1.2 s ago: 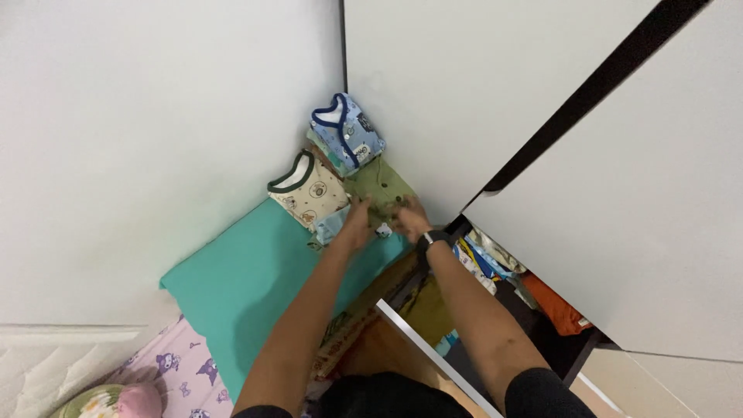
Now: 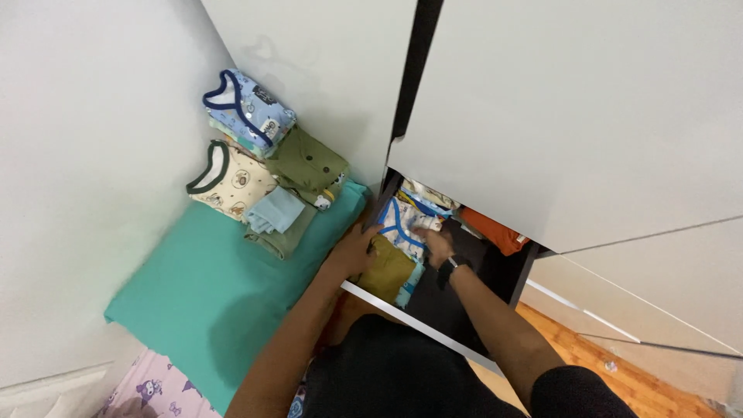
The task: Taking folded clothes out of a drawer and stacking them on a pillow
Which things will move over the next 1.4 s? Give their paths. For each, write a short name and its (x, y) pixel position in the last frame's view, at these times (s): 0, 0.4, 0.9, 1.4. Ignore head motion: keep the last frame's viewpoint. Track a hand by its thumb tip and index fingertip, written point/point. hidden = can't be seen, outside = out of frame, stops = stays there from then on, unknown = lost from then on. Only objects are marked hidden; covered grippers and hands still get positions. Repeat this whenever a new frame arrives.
folded white printed baby clothes with blue trim: (405, 226) (417, 214) (365, 203) (312, 173)
left hand: (375, 253)/(381, 225) (370, 225)/(368, 220) (356, 214)/(362, 207) (301, 186)/(298, 173)
right hand: (414, 228)/(415, 224) (435, 209)/(430, 205) (385, 219)/(387, 201) (357, 178)/(358, 158)

